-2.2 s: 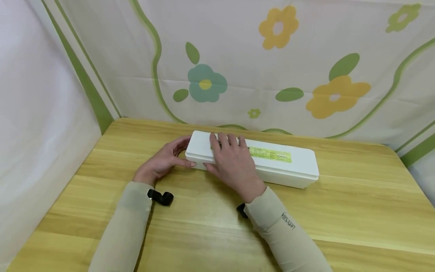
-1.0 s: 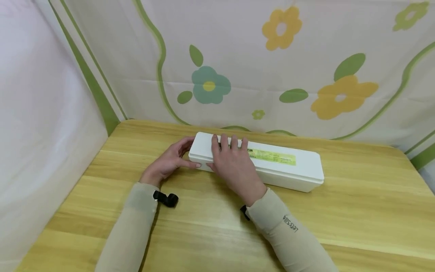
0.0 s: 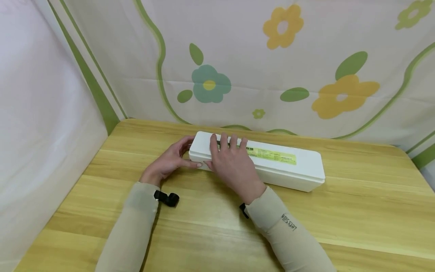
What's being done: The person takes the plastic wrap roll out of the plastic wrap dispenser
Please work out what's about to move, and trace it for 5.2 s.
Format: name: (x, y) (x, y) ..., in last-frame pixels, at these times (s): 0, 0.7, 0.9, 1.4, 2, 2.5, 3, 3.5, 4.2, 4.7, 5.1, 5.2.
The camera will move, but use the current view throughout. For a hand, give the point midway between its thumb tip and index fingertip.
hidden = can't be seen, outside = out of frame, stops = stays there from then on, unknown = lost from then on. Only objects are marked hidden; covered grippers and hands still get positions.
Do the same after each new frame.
right hand: (210, 149) (209, 147) (209, 148) (219, 151) (250, 156) (270, 160) (287, 165) (286, 166) (287, 167) (286, 165) stops

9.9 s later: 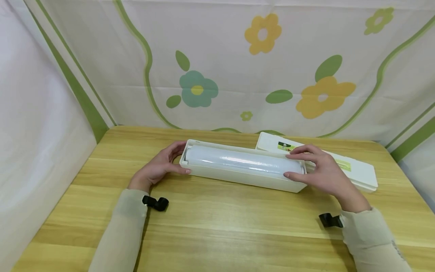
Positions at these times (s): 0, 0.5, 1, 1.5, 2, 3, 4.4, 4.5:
right hand: (288, 168) (284, 171) (284, 171) (284, 167) (282, 155) (271, 165) (261, 165) (261, 164)

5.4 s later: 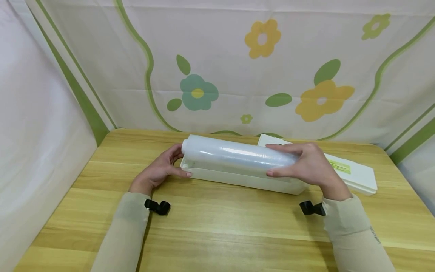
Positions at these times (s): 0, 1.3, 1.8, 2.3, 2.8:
plastic wrap roll: (249, 156) (275, 182) (288, 195) (294, 199) (292, 199)
right hand: (269, 161) (306, 192) (320, 206) (324, 206) (320, 205)

